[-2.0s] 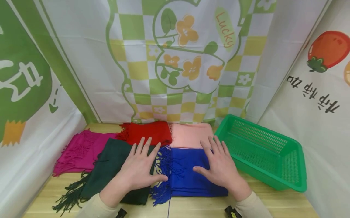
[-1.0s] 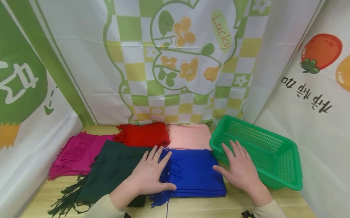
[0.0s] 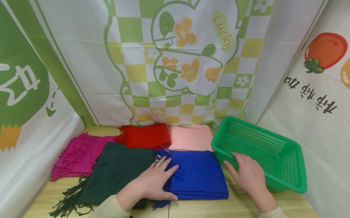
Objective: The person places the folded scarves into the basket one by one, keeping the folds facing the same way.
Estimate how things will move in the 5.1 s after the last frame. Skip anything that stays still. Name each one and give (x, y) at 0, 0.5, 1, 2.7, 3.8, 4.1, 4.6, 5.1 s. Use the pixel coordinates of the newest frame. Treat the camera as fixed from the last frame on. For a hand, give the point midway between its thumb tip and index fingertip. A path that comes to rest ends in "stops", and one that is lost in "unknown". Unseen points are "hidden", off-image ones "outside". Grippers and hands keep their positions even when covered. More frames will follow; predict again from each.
right hand: (223, 157) (224, 156) (224, 156) (228, 158) (233, 161) (237, 160) (242, 162) (245, 165)

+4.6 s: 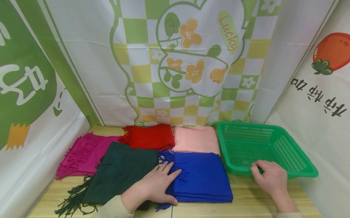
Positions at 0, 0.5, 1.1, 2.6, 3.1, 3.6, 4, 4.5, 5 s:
right hand: (246, 165) (250, 167) (254, 169) (257, 172) (257, 172) (244, 162) (234, 160) (224, 157) (215, 156)

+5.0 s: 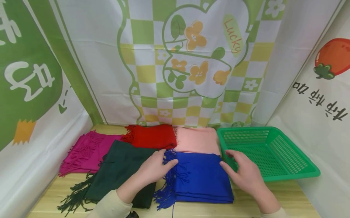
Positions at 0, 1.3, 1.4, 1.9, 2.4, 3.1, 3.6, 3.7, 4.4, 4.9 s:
left hand: (167, 154) (166, 155) (166, 157) (168, 161) (169, 162) (172, 167) (173, 166) stops
right hand: (217, 156) (201, 163) (201, 164) (201, 167) (205, 167) (209, 166) (210, 165) (210, 164) (208, 161) (204, 162)

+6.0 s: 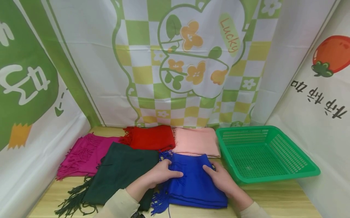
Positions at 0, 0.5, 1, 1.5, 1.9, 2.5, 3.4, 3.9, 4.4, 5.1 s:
folded blue scarf: (193, 180) (192, 180) (191, 179) (190, 178) (188, 177) (187, 177) (190, 171) (203, 160) (218, 152) (236, 149)
left hand: (172, 166) (171, 166) (169, 164) (167, 162) (166, 161) (166, 160) (167, 152) (176, 143) (193, 137) (207, 136)
right hand: (200, 162) (199, 164) (202, 163) (201, 166) (199, 165) (198, 166) (203, 156) (216, 145) (228, 137) (244, 133)

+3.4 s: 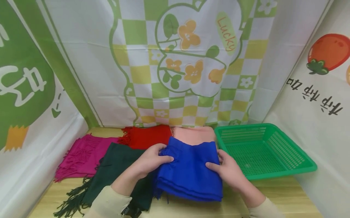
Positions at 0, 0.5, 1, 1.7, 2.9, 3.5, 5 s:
folded blue scarf: (189, 170) (202, 159) (217, 151) (235, 148) (250, 148) (256, 148) hidden
left hand: (166, 151) (175, 142) (192, 136) (205, 135) (224, 138) (232, 139) unknown
right hand: (202, 155) (215, 144) (227, 135) (243, 131) (254, 133) (260, 134) unknown

